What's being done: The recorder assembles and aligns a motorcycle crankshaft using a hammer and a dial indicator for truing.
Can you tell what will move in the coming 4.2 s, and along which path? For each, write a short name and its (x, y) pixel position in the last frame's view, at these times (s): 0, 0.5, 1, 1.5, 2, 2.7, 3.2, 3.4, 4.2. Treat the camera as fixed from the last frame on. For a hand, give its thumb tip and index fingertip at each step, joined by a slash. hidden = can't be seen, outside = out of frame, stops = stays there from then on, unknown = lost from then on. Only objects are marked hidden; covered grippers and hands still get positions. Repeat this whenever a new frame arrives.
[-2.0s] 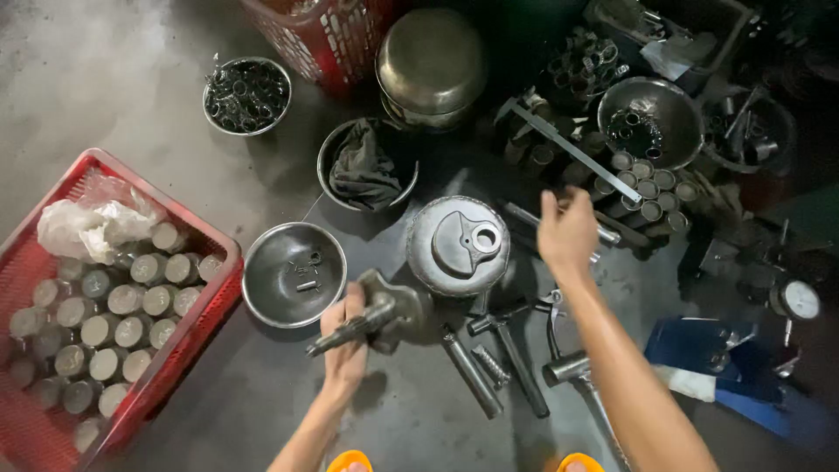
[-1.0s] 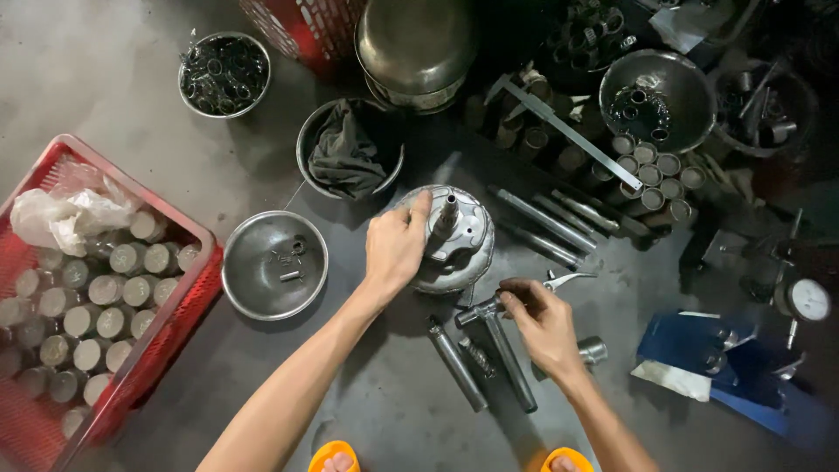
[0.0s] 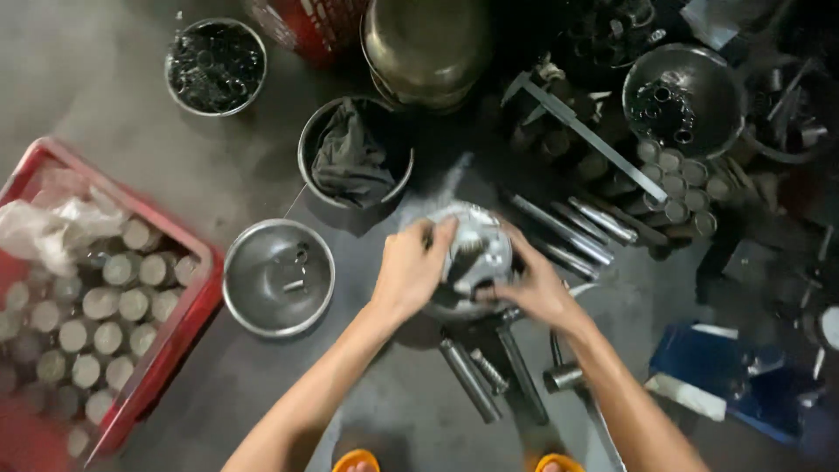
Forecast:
crankshaft half with splined shaft: (472, 252) (483, 289) (483, 295) (480, 300) (479, 305) (479, 297) (480, 259) (481, 250) (467, 247)
left hand: (453, 223)/(440, 259) (457, 265)/(450, 276) (453, 284)/(446, 289) (458, 313)/(451, 286) (456, 320)/(454, 319) (460, 317)/(446, 287) (461, 257)/(443, 271) (463, 259)/(442, 261) (453, 252)/(430, 268)
right hand: (470, 295)/(489, 226) (486, 308)/(483, 256) (485, 313)/(487, 251) (481, 305)/(490, 261) (492, 292)/(486, 270) (485, 301)/(485, 259) (501, 290)/(525, 241) (520, 343)/(527, 342) (592, 232)/(593, 226)

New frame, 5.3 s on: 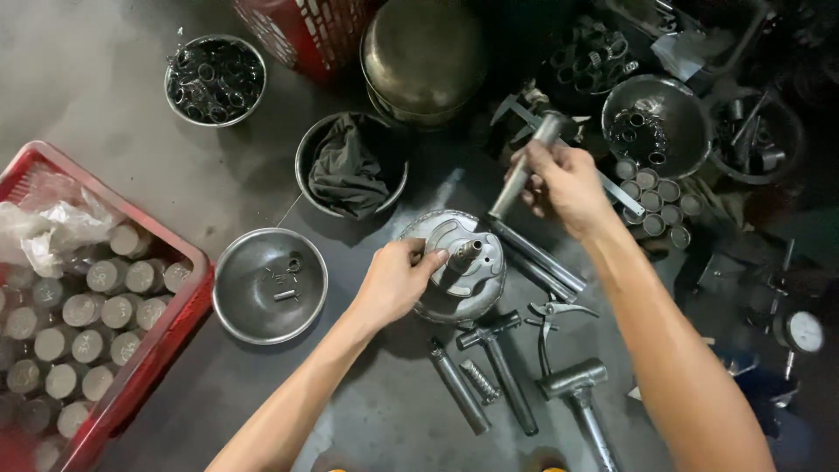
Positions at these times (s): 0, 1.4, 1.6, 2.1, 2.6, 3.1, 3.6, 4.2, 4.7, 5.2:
steel drift punch: (524, 168) (422, 245) (502, 197) (510, 235) (516, 236) (508, 231) (530, 247) (514, 239) stops
large steel hammer: (579, 393) (584, 393) (602, 405) (590, 423) (638, 394) (585, 222) outside (707, 349) (646, 249) (707, 307)
left hand: (441, 257)/(431, 267) (474, 286)/(470, 215) (516, 238)/(517, 201) (518, 258)/(522, 237) (512, 264)/(518, 237) (510, 262)/(509, 235) (517, 275)/(529, 243) (514, 269)/(518, 252) (506, 268)/(511, 251) (511, 266)/(510, 235)
right hand: (529, 135)/(518, 157) (589, 426)/(603, 414) (594, 434)/(601, 443) (595, 448)/(576, 455) (642, 425)/(623, 444) (599, 255)/(598, 315) (807, 344)/(773, 382) (712, 381)/(670, 412) (663, 303)/(631, 344) (681, 301)/(655, 320)

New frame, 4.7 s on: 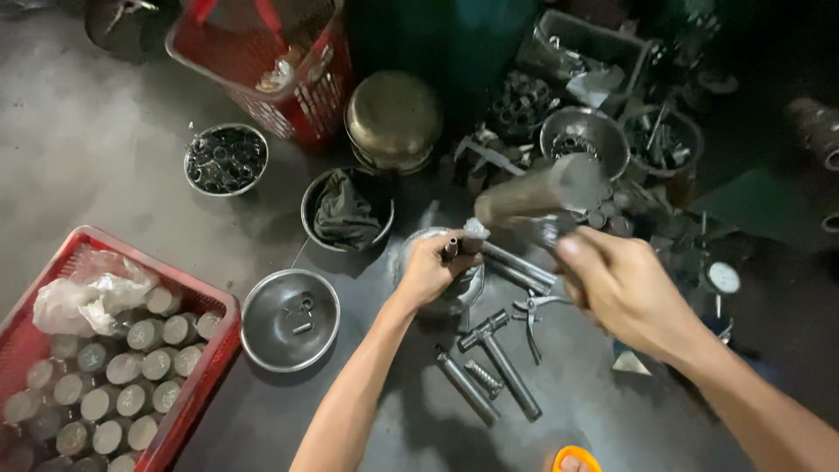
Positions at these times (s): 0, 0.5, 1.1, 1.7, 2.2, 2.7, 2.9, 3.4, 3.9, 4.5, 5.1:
crankshaft half with splined shaft: (452, 266) (452, 266) (452, 266) (452, 266) (452, 266) (452, 266) (452, 266) (452, 266) (452, 266) (323, 320) (384, 286)
crankshaft half with connecting rod: hidden hidden hidden hidden hidden hidden hidden hidden hidden (370, 293) (411, 271)
steel drift punch: (473, 237) (477, 237) (470, 233) (471, 237) (469, 237) (475, 248) (467, 245) (365, 333) (427, 376) stops
large steel hammer: (544, 207) (596, 245) (644, 280) (607, 253) (663, 188) (503, 246) (583, 315) (589, 371) (565, 333) (554, 339) (554, 339)
left hand: (476, 263)/(476, 249) (479, 263)/(474, 239) (481, 258)/(477, 243) (480, 262)/(477, 247) (472, 263)/(470, 239) (469, 275)/(471, 253) (465, 269)/(468, 248) (383, 351)/(370, 341) (439, 296)/(412, 241) (287, 306)/(317, 278) (337, 273)/(445, 277)
right hand: (567, 242)/(559, 278) (585, 245)/(578, 267) (659, 298)/(636, 336) (617, 284)/(595, 316) (682, 258)/(662, 263) (551, 287)/(549, 303) (637, 353)/(644, 374) (597, 414)/(604, 403) (560, 378)/(564, 362) (522, 377)/(517, 371) (434, 286)/(430, 260)

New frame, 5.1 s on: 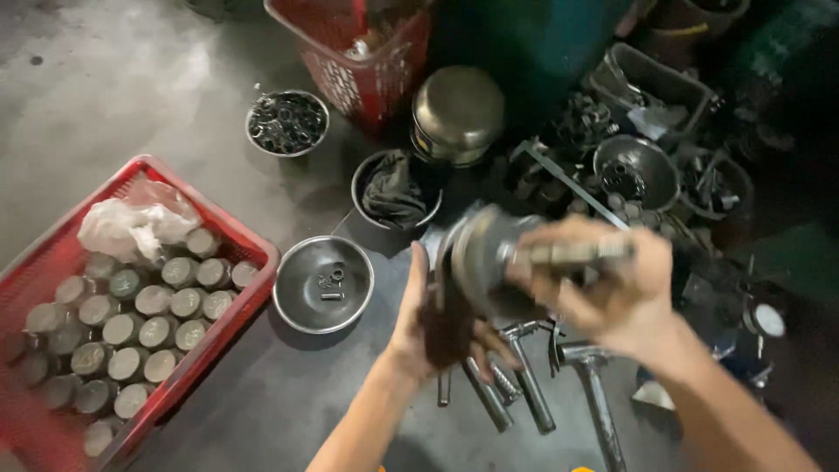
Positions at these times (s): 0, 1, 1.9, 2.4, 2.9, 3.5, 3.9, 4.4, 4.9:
crankshaft half with splined shaft: (459, 269) (499, 246) (508, 249) (508, 249) (508, 249) (508, 249) (508, 249) (508, 249) (393, 248)
crankshaft half with connecting rod: (490, 260) hidden hidden hidden hidden hidden hidden hidden (429, 244)
steel drift punch: (444, 383) (415, 261) (533, 219) (522, 229) (537, 224) (534, 208) (426, 341) (449, 364) (449, 364)
large steel hammer: (587, 367) (587, 367) (659, 364) (603, 177) (607, 272) (609, 334) (615, 396) (583, 339) (582, 337)
left hand: (410, 247)/(513, 276) (437, 281)/(434, 246) (542, 241)/(543, 225) (530, 246)/(528, 225) (533, 242)/(535, 220) (545, 230)/(546, 204) (444, 341)/(428, 342) (512, 276)/(489, 234) (364, 231)/(391, 223)
right hand: (522, 278)/(527, 250) (511, 252)/(517, 225) (620, 411)/(622, 412) (612, 220)/(612, 255) outside (618, 381)/(618, 398) (613, 445)/(626, 428) (568, 380)/(582, 371) (564, 395)/(571, 385)

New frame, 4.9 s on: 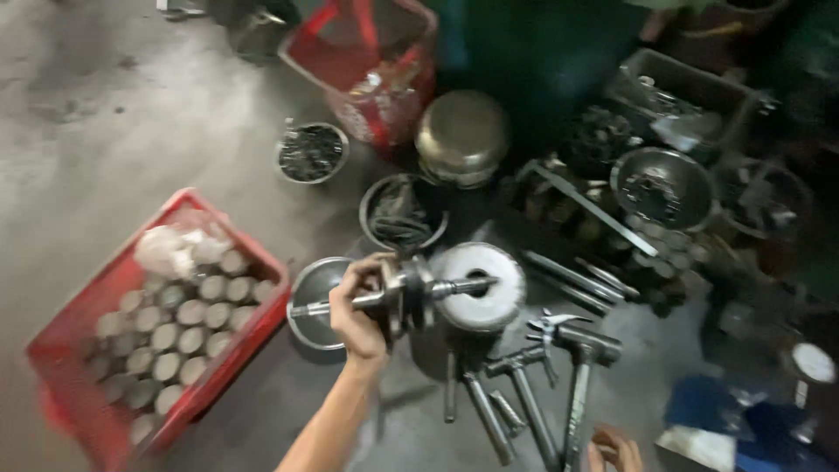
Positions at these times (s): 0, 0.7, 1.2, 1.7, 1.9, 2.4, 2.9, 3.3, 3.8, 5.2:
crankshaft half with splined shaft: (383, 299) (390, 359) (464, 356) (471, 290) (487, 296) (503, 300) (503, 300) (503, 300) (503, 300) hidden
crankshaft half with connecting rod: (422, 291) (432, 360) (502, 339) (497, 292) (521, 299) (538, 301) stops
blue truing stand: (741, 426) (741, 426) (741, 426) (741, 426) (741, 426) (741, 426) (741, 426) (741, 426) (769, 467) outside
white cloth piece: (696, 447) (696, 447) (696, 447) (696, 447) (696, 447) (696, 447) (696, 447) (696, 447) (696, 447) outside
left hand: (358, 282)/(383, 273) (382, 334)/(413, 329) (474, 262)/(470, 280) (462, 302)/(458, 291) (464, 308)/(467, 286) (528, 451)/(549, 424) (516, 460)/(536, 427) (618, 460)/(628, 423) outside/(763, 403) outside
right hand: (585, 442)/(593, 431) (437, 419)/(425, 356) (496, 321)/(500, 316) (490, 296)/(491, 285) (551, 340)/(543, 320) (593, 455)/(602, 445) outside outside outside outside

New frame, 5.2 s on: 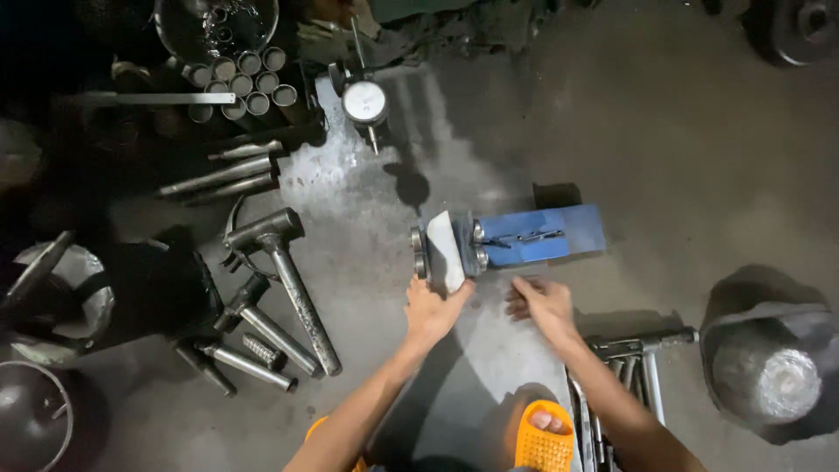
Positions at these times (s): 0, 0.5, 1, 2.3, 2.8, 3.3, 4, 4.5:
crankshaft half with splined shaft: hidden hidden hidden (296, 307) (474, 268) (432, 284) (421, 285) (455, 263)
crankshaft half with connecting rod: (24, 286) hidden hidden (254, 283) (431, 257) (386, 280) (374, 289) (412, 266)
blue truing stand: (498, 243) (527, 245) (565, 241) (492, 266) (492, 266) (512, 248) (505, 254) (519, 250)
white cloth piece: (444, 252) (387, 278) (365, 260) stops
left hand: (475, 288)/(429, 278) (375, 318)/(360, 261) (258, 326)/(230, 307) (230, 302)/(195, 295) (460, 275)/(428, 264) (423, 303)/(387, 293) (407, 305)/(374, 299) (460, 272)/(428, 256)
right hand: (510, 276)/(516, 287) (519, 257)/(521, 255) (612, 244)/(623, 266) (474, 279)/(471, 256) (530, 298)/(527, 280) (510, 261)/(501, 251) (481, 287)/(474, 248) (489, 283)/(489, 234)

